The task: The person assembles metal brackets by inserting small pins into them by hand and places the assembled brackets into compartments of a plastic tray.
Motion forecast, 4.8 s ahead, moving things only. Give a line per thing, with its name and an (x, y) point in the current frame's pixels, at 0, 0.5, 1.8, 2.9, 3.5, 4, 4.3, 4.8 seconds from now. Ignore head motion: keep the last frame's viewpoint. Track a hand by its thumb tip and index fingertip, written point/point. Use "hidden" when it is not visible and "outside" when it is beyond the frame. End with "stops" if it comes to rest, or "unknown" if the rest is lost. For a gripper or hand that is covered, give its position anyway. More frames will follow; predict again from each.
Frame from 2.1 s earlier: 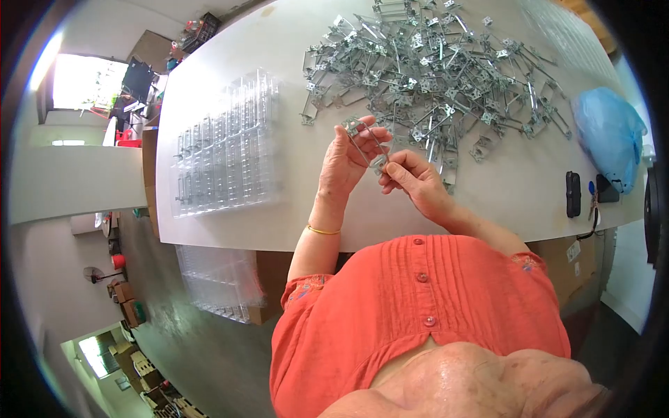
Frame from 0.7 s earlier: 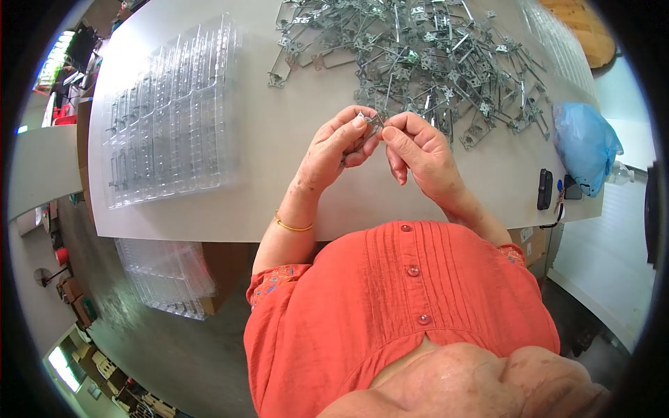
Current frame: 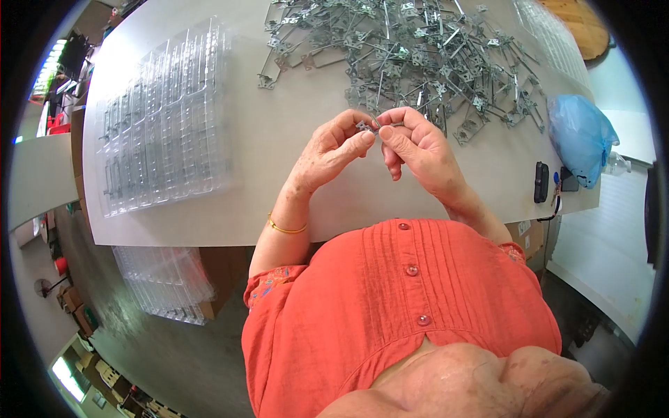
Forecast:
small metal pin: (377, 127) hidden (381, 125) (371, 129) (377, 128) (382, 128) (384, 127) (395, 117)
left hand: (375, 134)/(376, 129) (381, 151)/(377, 140) (369, 134)/(375, 130) (349, 117)/(357, 122) (369, 134)/(365, 127) (368, 139)/(368, 122) (362, 134)/(365, 105) (353, 138)/(347, 93)
right hand: (385, 129)/(378, 123) (389, 129)/(390, 131) (391, 125)/(383, 122) (381, 134)/(376, 134) (385, 128)/(377, 137) (384, 135)/(381, 144) (389, 133)/(385, 139) (395, 121)/(388, 122)

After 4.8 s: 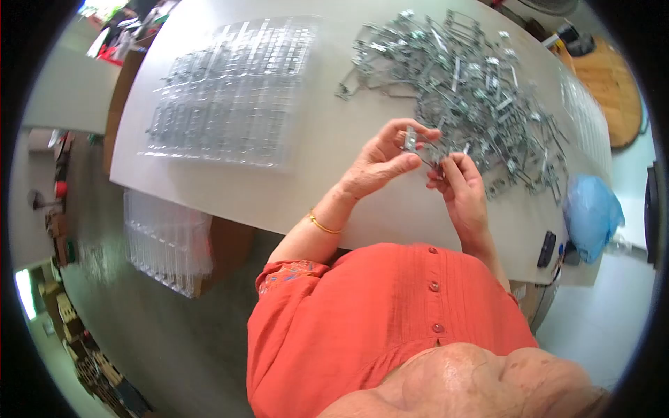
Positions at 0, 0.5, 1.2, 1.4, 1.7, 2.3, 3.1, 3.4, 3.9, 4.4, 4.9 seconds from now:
metal bracket: (421, 149) (436, 151) (426, 163) (425, 160) (428, 158) (420, 164) (420, 154) (424, 154) (430, 165) (430, 182) (426, 155)
left hand: (419, 162)/(424, 125) (423, 164)/(434, 140) (420, 151)/(422, 166) (419, 150)/(420, 163) (421, 155)/(426, 161) (427, 172)/(422, 174) (411, 144)/(409, 158) (415, 148)/(420, 159) (424, 168)/(423, 172) (429, 178)/(427, 184) (420, 153)/(424, 160)
right hand: (449, 160)/(443, 160) (461, 160)/(462, 155) (456, 164)/(457, 162) (454, 165)/(456, 164) (450, 166)/(453, 166) (448, 164)/(444, 159) (449, 164)/(443, 164) (449, 165)/(443, 163) (458, 160)/(444, 160) (459, 159)/(456, 165) (448, 169)/(442, 170)

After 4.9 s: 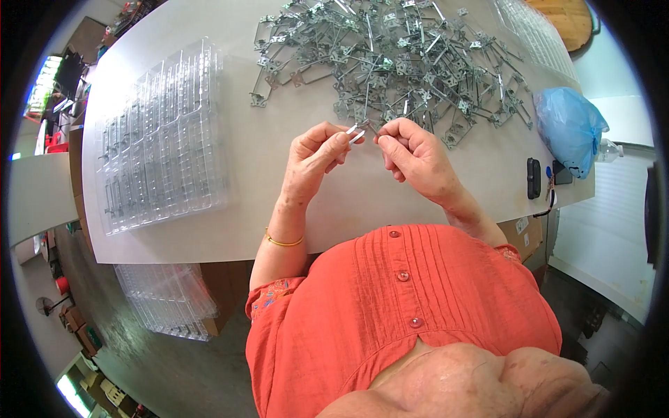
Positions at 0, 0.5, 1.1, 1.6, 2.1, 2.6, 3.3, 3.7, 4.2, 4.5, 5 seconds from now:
metal bracket: (353, 135) (357, 144) (360, 140) (376, 144) (371, 156) (189, 162) (127, 118) (132, 118) (63, 198) stops
small metal pin: (373, 132) (378, 134) (393, 126) (391, 123) (393, 126) (337, 180) (332, 189) (332, 189) (331, 188) hidden hidden
left hand: (345, 136)/(354, 141) (360, 149)/(355, 153) (361, 147)/(354, 138) (374, 154)/(367, 129) (354, 152)/(350, 150) (193, 136)/(192, 136) (129, 121)/(129, 123) (134, 119)/(134, 121) (197, 48)/(199, 41) (524, 360)/(563, 306) unknown
right hand: (383, 141)/(378, 143) (384, 135)/(378, 144) (401, 133)/(394, 134) (398, 128)/(391, 129) (400, 132)/(393, 129) (348, 186)/(344, 186) (341, 194)/(341, 194) (342, 194)/(341, 194) (342, 193)/(339, 193) (347, 190)/(342, 191) (345, 197)/(340, 198)

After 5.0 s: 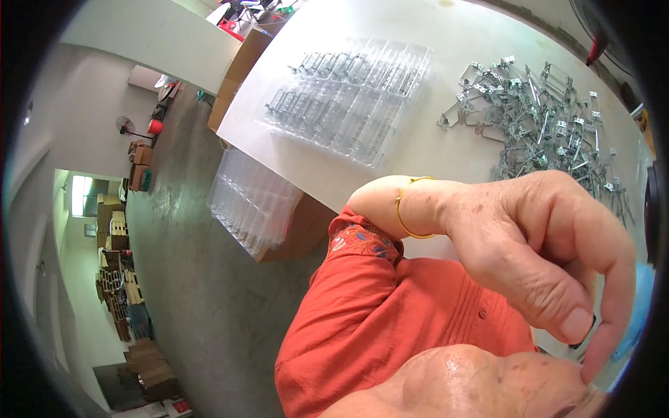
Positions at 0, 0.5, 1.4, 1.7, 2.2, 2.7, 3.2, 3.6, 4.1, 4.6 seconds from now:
left hand: (578, 342)/(590, 356) (573, 343)/(581, 357) (558, 323)/(571, 346) (562, 335)/(567, 357) (550, 340)/(560, 363) (542, 347)/(558, 364) (528, 330)/(544, 353) (531, 333)/(548, 350) (538, 331)/(556, 351) (346, 42)/(342, 42)

